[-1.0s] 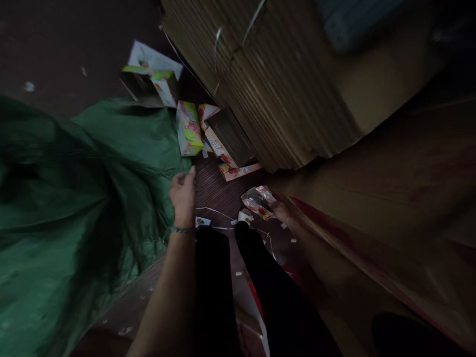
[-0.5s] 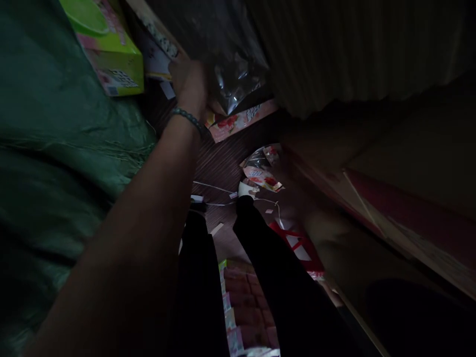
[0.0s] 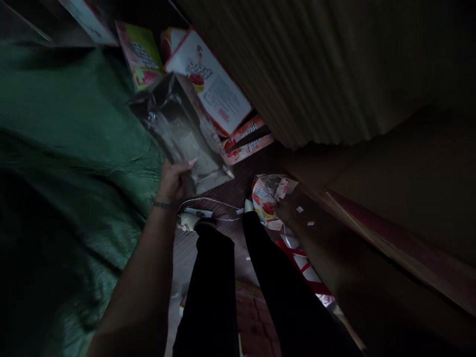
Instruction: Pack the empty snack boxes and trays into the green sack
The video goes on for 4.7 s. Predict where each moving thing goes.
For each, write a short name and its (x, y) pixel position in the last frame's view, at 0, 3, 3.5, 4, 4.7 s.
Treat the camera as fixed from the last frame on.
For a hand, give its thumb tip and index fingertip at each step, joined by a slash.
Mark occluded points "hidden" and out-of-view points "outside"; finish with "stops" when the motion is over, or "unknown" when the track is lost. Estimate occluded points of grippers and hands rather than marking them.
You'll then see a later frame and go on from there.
green woven sack: (71, 178) (71, 178) (71, 178) (46, 317) outside
peach snack box with clear window: (182, 134) hidden hidden outside outside

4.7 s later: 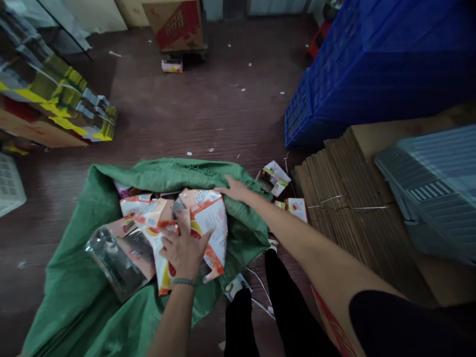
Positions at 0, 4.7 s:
green woven sack: (149, 253) (251, 183)
peach snack box with clear window: (160, 233) (148, 211)
crumpled orange and white snack box: (207, 228) (216, 222)
open green and white snack box: (268, 181) (159, 290)
left hand: (209, 229)/(176, 219) (142, 309)/(146, 307)
right hand: (216, 188)/(223, 182) (162, 273)/(164, 248)

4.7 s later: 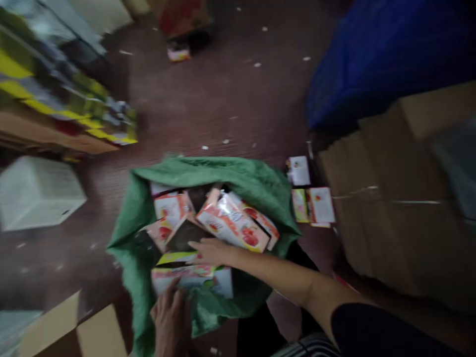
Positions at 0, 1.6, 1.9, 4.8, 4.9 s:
white snack box with orange edges: (321, 205) (321, 205) (326, 200) (220, 225) (219, 225)
lime green and pink snack box: (300, 205) (300, 205) hidden (228, 306) (226, 302)
white and purple passion fruit box: (298, 171) (304, 151) (310, 178) (179, 295) (179, 287)
left hand: (181, 294)/(184, 292) (295, 182)/(289, 183) (308, 181)/(300, 181) (176, 294)/(145, 294) (177, 282)/(141, 288)
right hand: (192, 265)/(191, 244) (311, 161)/(311, 164) (328, 189)/(325, 193) unknown

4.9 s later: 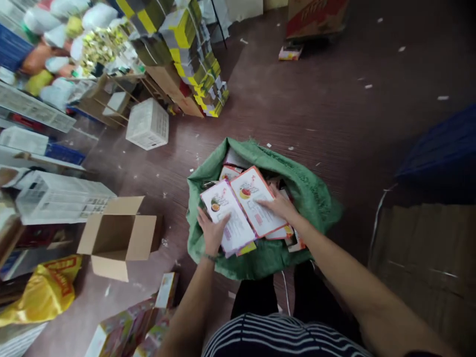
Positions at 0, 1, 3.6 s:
white snack box with orange edges: (257, 201) (270, 186) hidden
lime green and pink snack box: (246, 248) (253, 216) (253, 216)
right hand: (256, 196)/(268, 179) (252, 186)/(249, 179) unknown

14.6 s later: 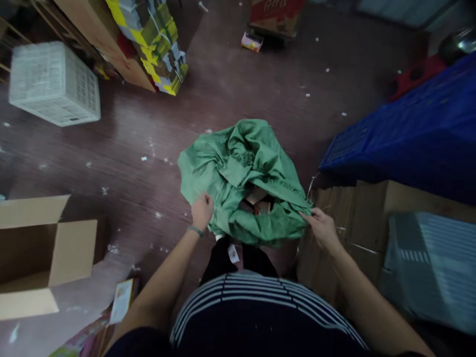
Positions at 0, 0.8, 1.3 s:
green woven sack: (242, 183) (269, 179) (296, 198)
left hand: (210, 195)/(210, 195) (232, 215)/(228, 212) unknown
right hand: (299, 209)/(302, 212) (354, 246)/(350, 241) (435, 273)/(436, 253)

